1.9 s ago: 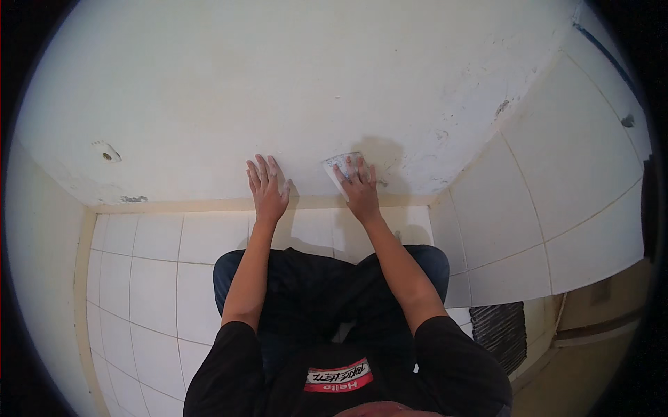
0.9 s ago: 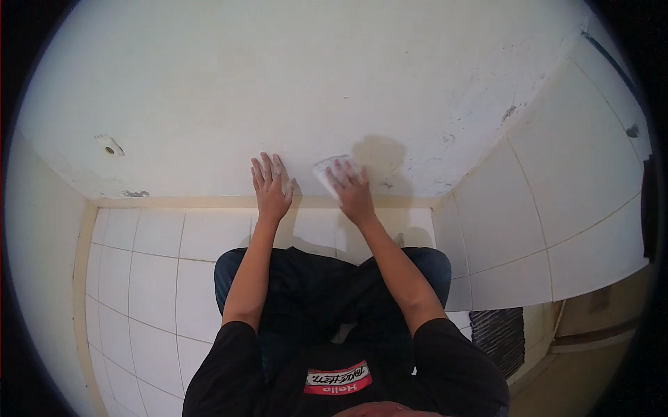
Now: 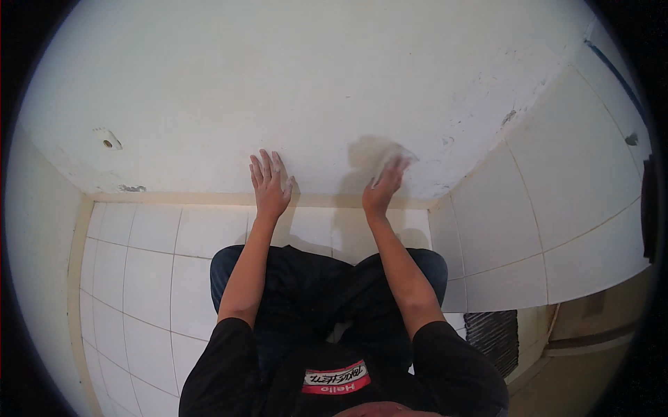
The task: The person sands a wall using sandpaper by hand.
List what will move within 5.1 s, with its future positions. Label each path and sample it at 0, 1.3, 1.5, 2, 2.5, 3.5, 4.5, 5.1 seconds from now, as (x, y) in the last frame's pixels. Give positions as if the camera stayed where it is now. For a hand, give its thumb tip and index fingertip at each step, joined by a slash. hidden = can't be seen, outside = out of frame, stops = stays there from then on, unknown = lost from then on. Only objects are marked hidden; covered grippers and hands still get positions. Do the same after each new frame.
folded white sandpaper sheet: (395, 162) (354, 166) (336, 174) (423, 173) (336, 175) (387, 160) (410, 176) (355, 168)
right hand: (375, 179)/(398, 157) (353, 188)/(352, 157) (346, 191)/(334, 168) (404, 178)/(433, 172) (346, 192)/(337, 168) (374, 177)/(384, 149) (394, 183)/(419, 171) (357, 187)/(349, 162)

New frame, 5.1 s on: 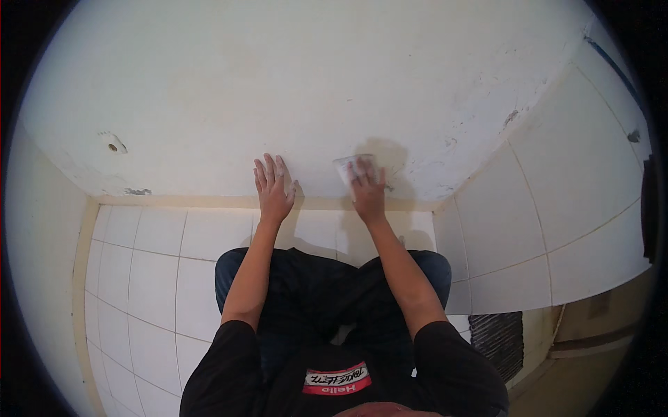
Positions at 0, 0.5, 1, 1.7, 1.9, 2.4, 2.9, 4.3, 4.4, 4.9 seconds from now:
folded white sandpaper sheet: (355, 171) (410, 184) (332, 180) (382, 161) (333, 179) (398, 158) (324, 187) (329, 173) (330, 176) (331, 178)
right hand: (357, 190)/(349, 165) (396, 187)/(418, 184) (340, 199)/(327, 175) (372, 176)/(391, 152) (339, 196)/(331, 172) (381, 179)/(396, 147) (333, 200)/(322, 182) (341, 188)/(332, 166) (340, 193)/(331, 170) (349, 195)/(342, 169)

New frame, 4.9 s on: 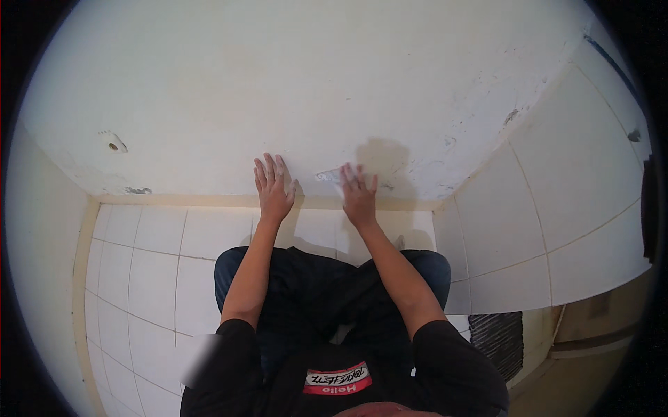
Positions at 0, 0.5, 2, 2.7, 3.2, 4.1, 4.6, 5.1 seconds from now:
folded white sandpaper sheet: (332, 177) (327, 181) (333, 190) (270, 150) (305, 174) (282, 133) (303, 167) (266, 131)
left hand: (294, 181)/(276, 155) (295, 183)/(280, 155) (323, 209)/(341, 186) (286, 157)/(278, 136) (305, 181)/(312, 162) (287, 149)/(292, 123) (302, 177)/(308, 155) (274, 155)/(276, 124)
right hand: (350, 194)/(344, 168) (334, 201)/(322, 179) (329, 207)/(319, 203) (386, 164)/(412, 139) (374, 165)/(409, 140) (369, 164)/(404, 137) (363, 167)/(402, 141) (370, 169)/(401, 142)

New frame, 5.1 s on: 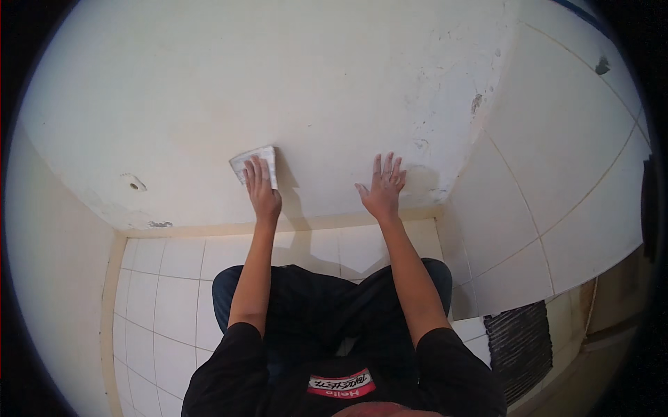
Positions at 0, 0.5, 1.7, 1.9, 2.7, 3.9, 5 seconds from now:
folded white sandpaper sheet: (256, 166) (324, 203) (312, 196) (258, 182) (313, 199) (312, 196) (314, 201)
left hand: (267, 185)/(262, 158) (323, 216)/(333, 198) (312, 207)/(321, 190) (266, 193)/(262, 171) (310, 211)/(321, 192) (307, 209)/(318, 190) (313, 216)/(324, 199)
right hand: (357, 186)/(380, 155) (361, 188)/(382, 157) (362, 188)/(382, 158) (364, 188)/(384, 159) (359, 188)/(382, 159) (354, 191)/(396, 162) unknown

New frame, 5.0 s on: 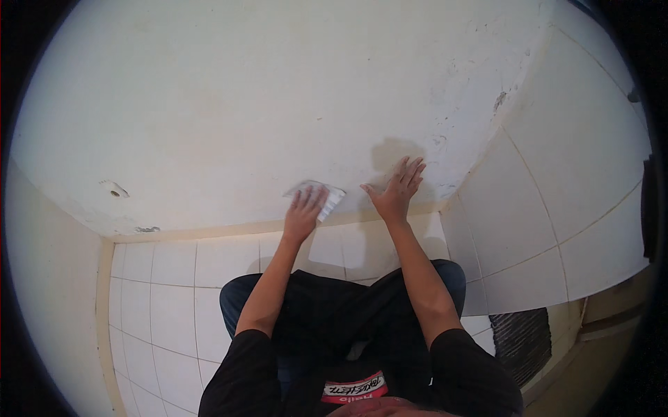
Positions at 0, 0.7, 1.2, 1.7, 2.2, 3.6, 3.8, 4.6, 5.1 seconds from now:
folded white sandpaper sheet: (317, 197) (250, 181) (319, 198) (222, 184) (325, 201) (263, 181) (225, 183) (248, 182) (261, 184)
left hand: (316, 213)/(328, 194) (263, 199)/(251, 171) (315, 211)/(325, 191) (240, 199)/(223, 176) (318, 213)/(328, 193) (261, 196)/(262, 171) (239, 200)/(223, 175) (252, 198)/(246, 172) (269, 201)/(259, 173)

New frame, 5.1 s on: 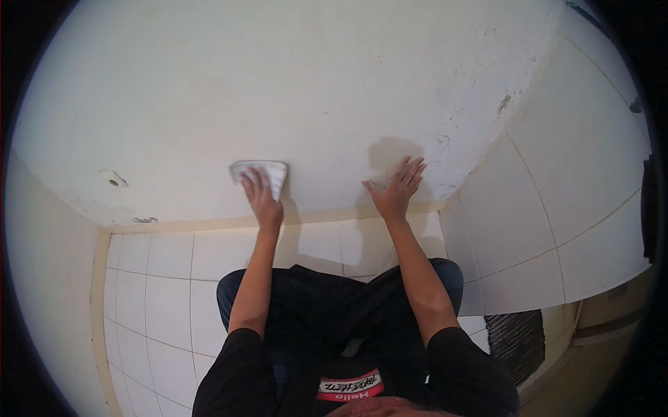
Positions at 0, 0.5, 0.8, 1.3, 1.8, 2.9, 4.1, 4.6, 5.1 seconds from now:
folded white sandpaper sheet: (261, 177) (296, 183) (213, 177) (320, 191) (251, 174) (263, 174) (292, 178) (210, 181) (323, 193)
left hand: (268, 195)/(259, 166) (291, 195)/(300, 174) (232, 194)/(218, 168) (312, 205)/(321, 183) (252, 190)/(244, 164) (260, 191)/(258, 163) (285, 193)/(294, 169) (233, 199)/(210, 176) (314, 205)/(329, 185)

